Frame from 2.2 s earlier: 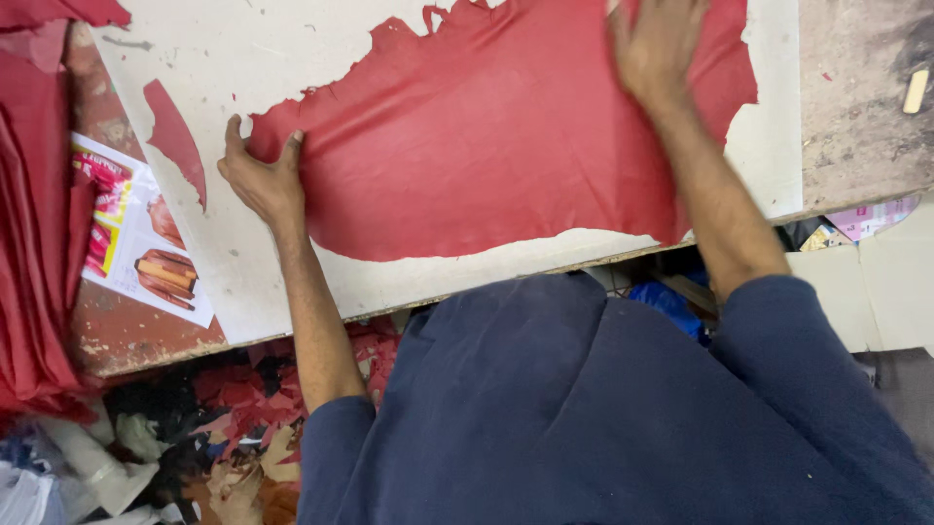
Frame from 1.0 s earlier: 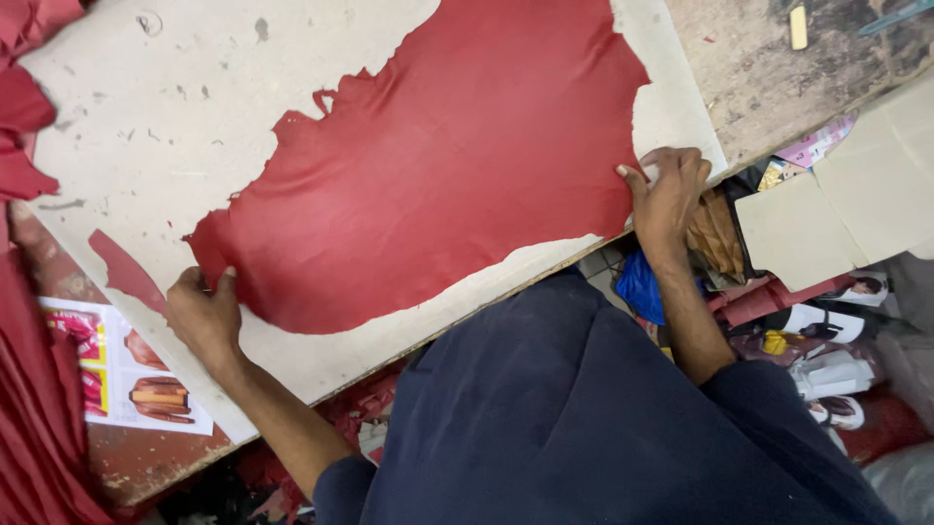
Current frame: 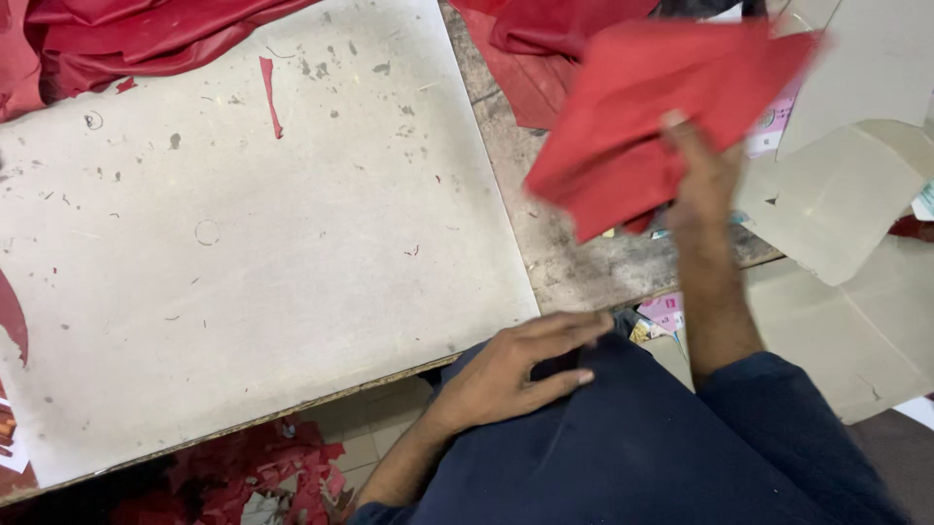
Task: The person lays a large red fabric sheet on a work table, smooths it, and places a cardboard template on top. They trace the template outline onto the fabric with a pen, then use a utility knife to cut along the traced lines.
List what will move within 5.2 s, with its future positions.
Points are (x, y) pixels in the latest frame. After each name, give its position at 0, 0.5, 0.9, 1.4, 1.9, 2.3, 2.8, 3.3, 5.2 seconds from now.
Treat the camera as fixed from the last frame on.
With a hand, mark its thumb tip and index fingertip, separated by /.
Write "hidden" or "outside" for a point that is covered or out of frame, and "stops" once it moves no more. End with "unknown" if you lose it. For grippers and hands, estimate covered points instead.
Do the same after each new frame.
dark red leather piece: (657, 117) (691, 34) (713, 37) stops
red leather hide with curved cutouts: hidden outside outside outside (241, 53) (397, 283) outside (189, 284) outside
left hand: (579, 381)/(601, 329) (527, 281)/(536, 254) (248, 39)/(244, 32) outside unknown
right hand: (673, 128)/(722, 92) (616, 101)/(664, 42) (527, 257)/(511, 245) (533, 272)/(519, 268) (520, 242)/(508, 226) (485, 164)/(486, 121) (583, 268)/(562, 268) (468, 205)/(477, 183) outside

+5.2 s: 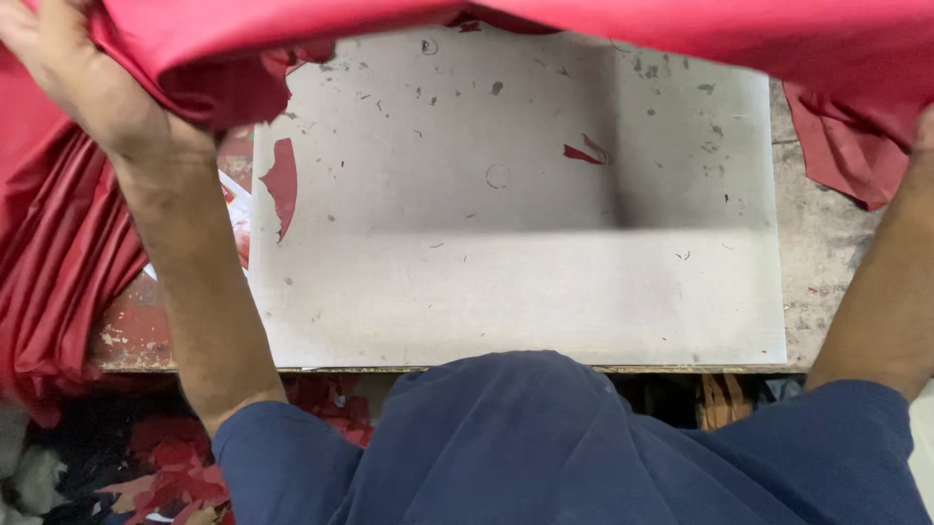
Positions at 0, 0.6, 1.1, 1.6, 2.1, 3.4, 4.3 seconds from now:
red leather hide with curved cutouts: (496, 15) (494, 218) (492, 223) (495, 235) (498, 235) (497, 242) (502, 236)
left hand: (95, 2)/outside (303, 341)/(278, 312) (349, 375)/(337, 361) (328, 395)/(291, 398) (404, 348)/(383, 334) (533, 268)/(508, 229) (395, 252)/(345, 238)
right hand: (883, 18)/outside (699, 264)/(719, 221) (672, 284)/(695, 237) (676, 286)/(695, 240) (672, 284)/(692, 238) (630, 319)/(632, 271) (623, 208)/(649, 165)

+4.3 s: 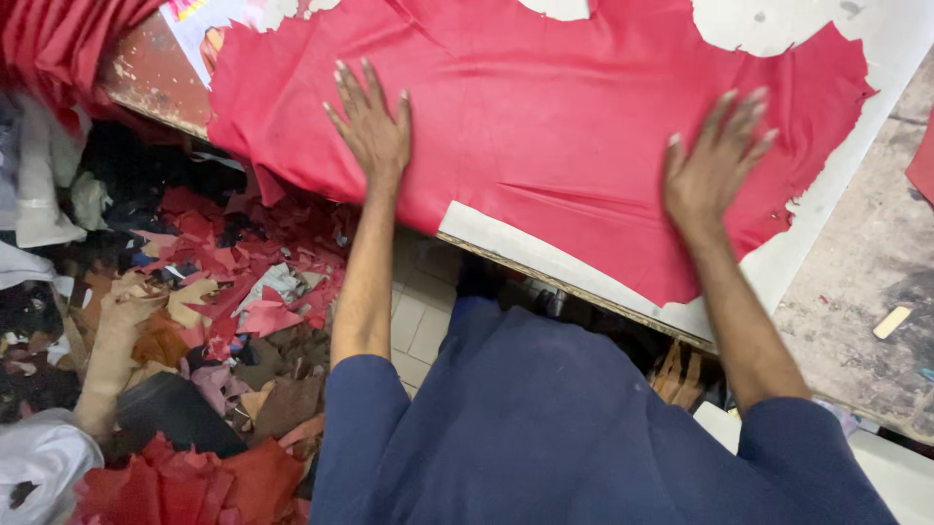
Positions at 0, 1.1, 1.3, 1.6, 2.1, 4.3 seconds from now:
red leather hide with curved cutouts: (533, 131) (533, 131) (533, 131) (533, 131) (533, 131) outside
left hand: (414, 95)/(368, 59) outside outside (417, 97)/(399, 38) (314, 71)/(268, 37) (450, 118)/(453, 129)
right hand: (671, 134)/(728, 93) (448, 211)/(455, 151) (432, 229)/(412, 170) (592, 171)/(628, 119) (713, 208)/(775, 185) outside

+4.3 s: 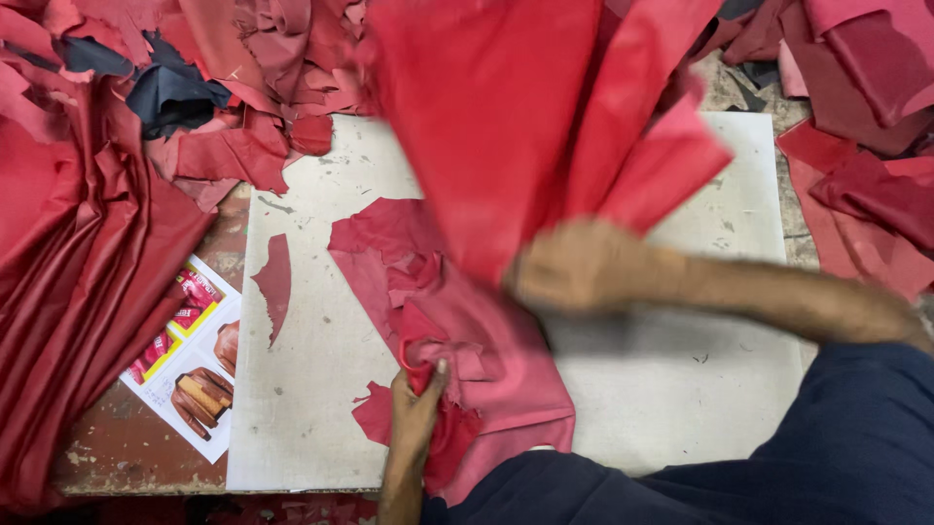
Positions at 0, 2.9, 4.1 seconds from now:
red leather hide with square notch: (460, 357) (568, 269) (754, 371)
left hand: (445, 362)/(448, 367) (475, 269)/(471, 272) (635, 446)/(645, 417)

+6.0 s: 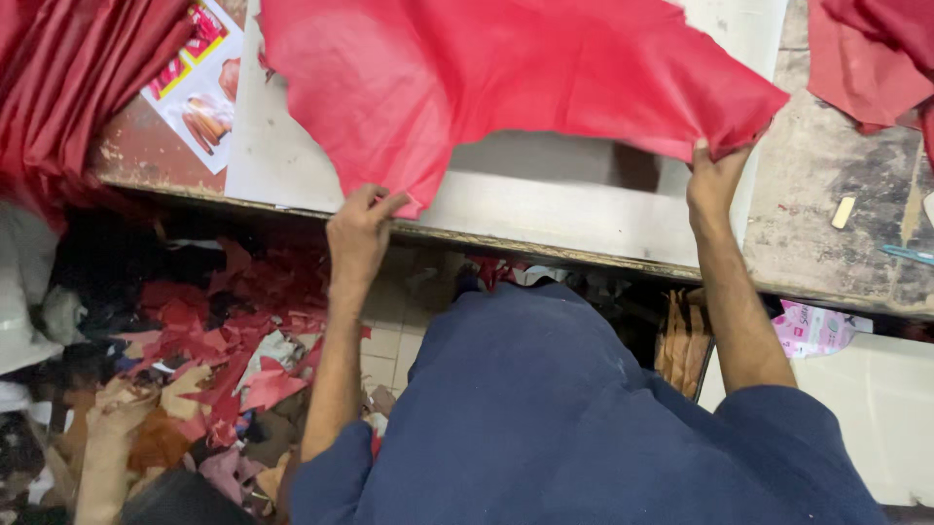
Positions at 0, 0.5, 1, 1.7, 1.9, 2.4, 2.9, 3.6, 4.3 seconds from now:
red leather hide with square notch: (496, 66) (509, 137) (506, 129) (506, 119) (506, 119) (509, 120) (500, 111) stops
left hand: (388, 211)/(402, 195) (455, 299)/(452, 274) (572, 118)/(543, 75) (656, 185)/(671, 129) (393, 124)/(356, 88) (291, 101)/(273, 105) (260, 102)/(246, 98) (454, 200)/(472, 142) (364, 57)/(341, 13)
right hand: (698, 135)/(759, 107) (717, 197)/(774, 174) (737, 147)/(753, 97) (610, 219)/(620, 187) (609, 204)/(640, 162) (650, 142)/(710, 122) (283, 152)/(292, 97) (394, 70)/(368, 28) (467, 212)/(466, 156)

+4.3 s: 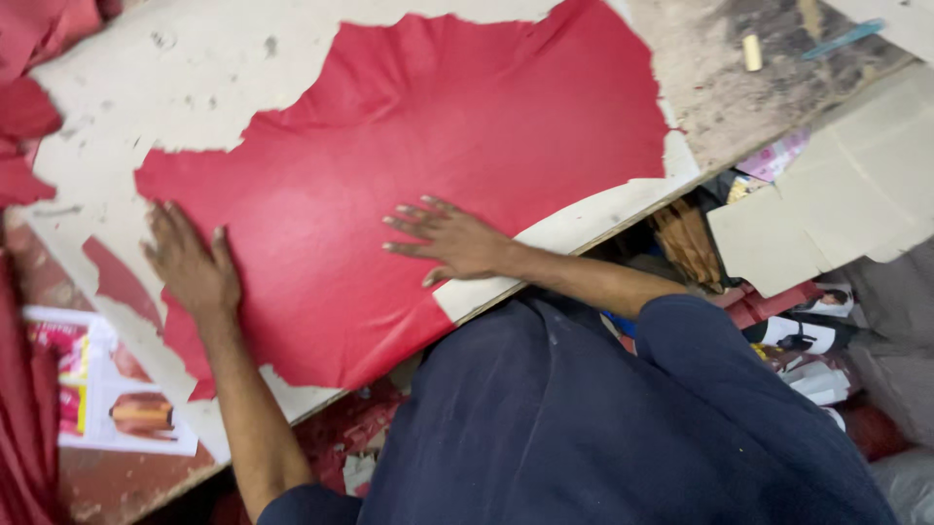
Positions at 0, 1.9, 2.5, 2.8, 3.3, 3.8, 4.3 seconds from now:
taped cardboard template: hidden hidden outside (542, 101) (479, 166) (466, 186) (492, 244)
small yellow chalk block: (752, 52) (752, 52) (752, 52) (752, 52) (752, 52) (731, 49) (570, 165)
left hand: (222, 227)/(165, 205) (701, 144)/(709, 132) (499, 81)/(408, 59) (437, 255)/(409, 242) (457, 310)/(432, 301) (424, 336)/(399, 337) (585, 218)/(542, 215)

